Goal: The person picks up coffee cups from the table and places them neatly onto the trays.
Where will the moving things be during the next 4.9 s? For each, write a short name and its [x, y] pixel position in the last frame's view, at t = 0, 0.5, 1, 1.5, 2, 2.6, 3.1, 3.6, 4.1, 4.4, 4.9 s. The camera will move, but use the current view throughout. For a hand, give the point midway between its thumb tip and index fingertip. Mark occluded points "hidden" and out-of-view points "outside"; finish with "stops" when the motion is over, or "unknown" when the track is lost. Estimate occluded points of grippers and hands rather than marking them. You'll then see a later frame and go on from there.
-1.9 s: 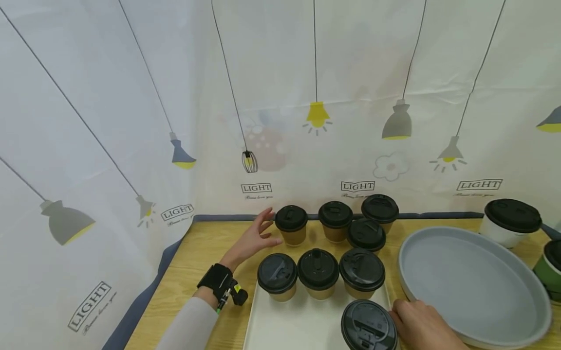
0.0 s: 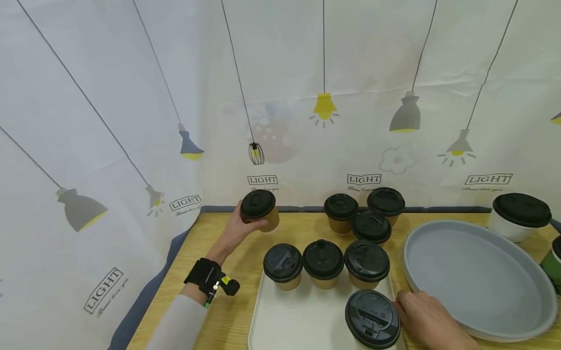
brown paper coffee cup with black lid: [260, 210] [249, 209] [263, 225] [288, 278] [315, 310] [317, 313] [318, 312] [318, 312] [318, 312] [312, 313] [288, 305]
white rectangular tray: [320, 311] [320, 311] [320, 311] [320, 311] [320, 311] [320, 311] [320, 311] [320, 311] [290, 304] [285, 304] [305, 289]
left hand: [263, 207] [253, 207] [269, 223] [290, 273] [315, 303] [315, 305] [266, 291] [270, 253] [273, 258] [268, 259] [248, 256]
right hand: [389, 303] [389, 303] [389, 303] [389, 303] [389, 304] [389, 304] [389, 304] [390, 306] [392, 309] [385, 305] [363, 290]

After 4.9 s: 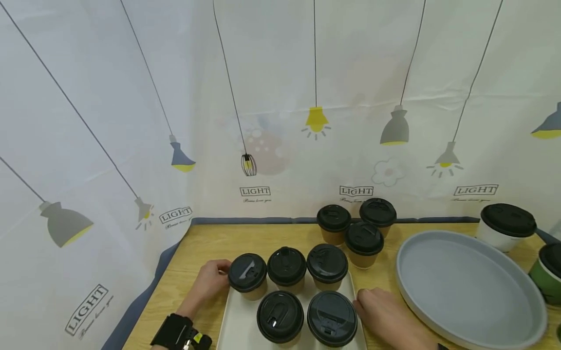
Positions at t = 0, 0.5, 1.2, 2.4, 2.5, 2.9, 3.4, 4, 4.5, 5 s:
brown paper coffee cup with black lid: [281, 319] [270, 308] stops
brown paper coffee cup with black lid: [364, 244] [364, 244] [365, 242] [380, 254] [384, 259] [385, 290] [389, 314] [390, 320] stops
left hand: [240, 269] [229, 266] [228, 263] [228, 263] [228, 263] [227, 261] [226, 259] [202, 245] [252, 254] [350, 314]
right hand: [357, 302] [360, 275] [364, 235] [378, 246] [381, 252] [381, 282] [385, 301] [390, 301] [417, 274] [430, 263]

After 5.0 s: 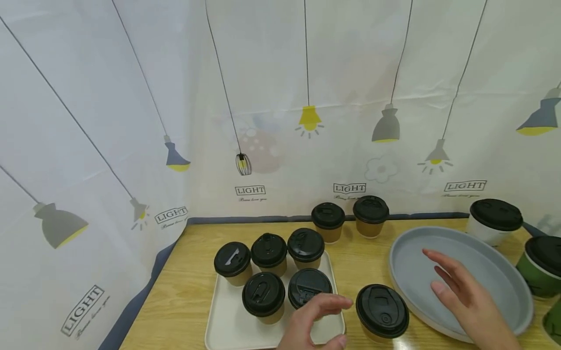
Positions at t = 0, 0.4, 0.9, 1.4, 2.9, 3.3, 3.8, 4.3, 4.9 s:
brown paper coffee cup with black lid: [381, 314] [381, 314] [381, 314] [382, 313] [265, 261] [218, 272] [209, 286] [222, 298] [223, 302]
left hand: [343, 308] [352, 308] [366, 301] [377, 300] [269, 256] [226, 263] [215, 277] [228, 290] [227, 295]
right hand: [420, 257] [419, 259] [418, 258] [417, 258] [402, 265] [399, 266] [396, 268] [396, 268] [390, 273]

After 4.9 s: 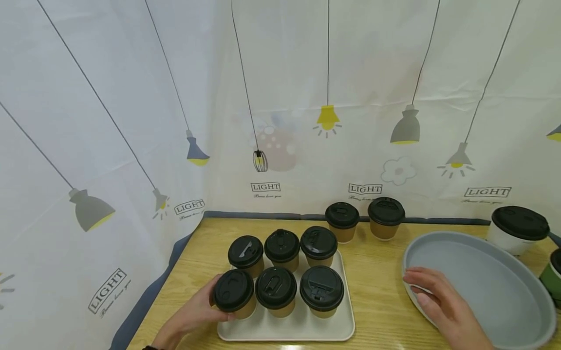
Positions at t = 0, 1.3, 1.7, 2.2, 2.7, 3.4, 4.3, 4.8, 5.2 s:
brown paper coffee cup with black lid: [277, 292] [277, 292] [267, 286] [255, 271] [250, 258] [244, 247] stops
brown paper coffee cup with black lid: [236, 294] [236, 294] [227, 288] [218, 272] [215, 259] [211, 245] stops
white rectangular tray: [297, 294] [298, 293] [287, 289] [271, 279] [266, 267] [259, 257] [265, 259] stops
left hand: [240, 287] [227, 292] [219, 288] [212, 273] [209, 262] [207, 250] [186, 228] [255, 229] [299, 246]
right hand: [403, 276] [346, 314] [337, 313] [322, 298] [313, 283] [302, 273] [360, 272] [408, 294] [421, 303]

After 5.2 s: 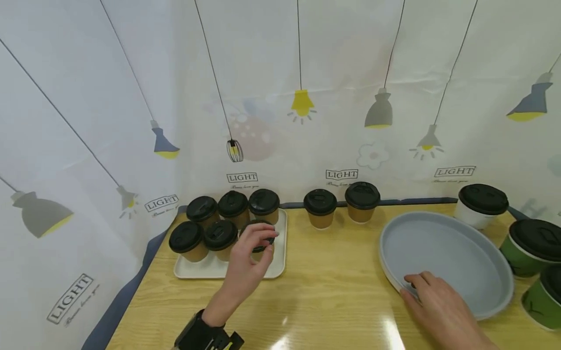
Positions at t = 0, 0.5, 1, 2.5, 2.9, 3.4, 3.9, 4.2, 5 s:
round gray tray: [446, 264] [445, 264] [419, 273] [386, 280] stops
left hand: [277, 236] [308, 248] [325, 257] [329, 257] [328, 260] [317, 227] [317, 204] stops
right hand: [397, 282] [397, 287] [369, 298] [439, 279] [436, 276] [435, 272] stops

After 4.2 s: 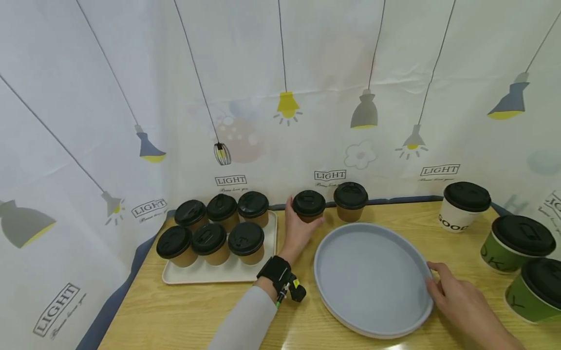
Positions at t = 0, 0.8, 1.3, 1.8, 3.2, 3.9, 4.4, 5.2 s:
brown paper coffee cup with black lid: [309, 207] [308, 205] [321, 213] [335, 237] [335, 243] [331, 253] stops
left hand: [306, 205] [309, 204] [324, 212] [336, 233] [334, 241] [319, 247] [317, 251] [318, 254]
right hand: [421, 267] [422, 268] [421, 268] [422, 269] [421, 268] [418, 264] [413, 248] [350, 194]

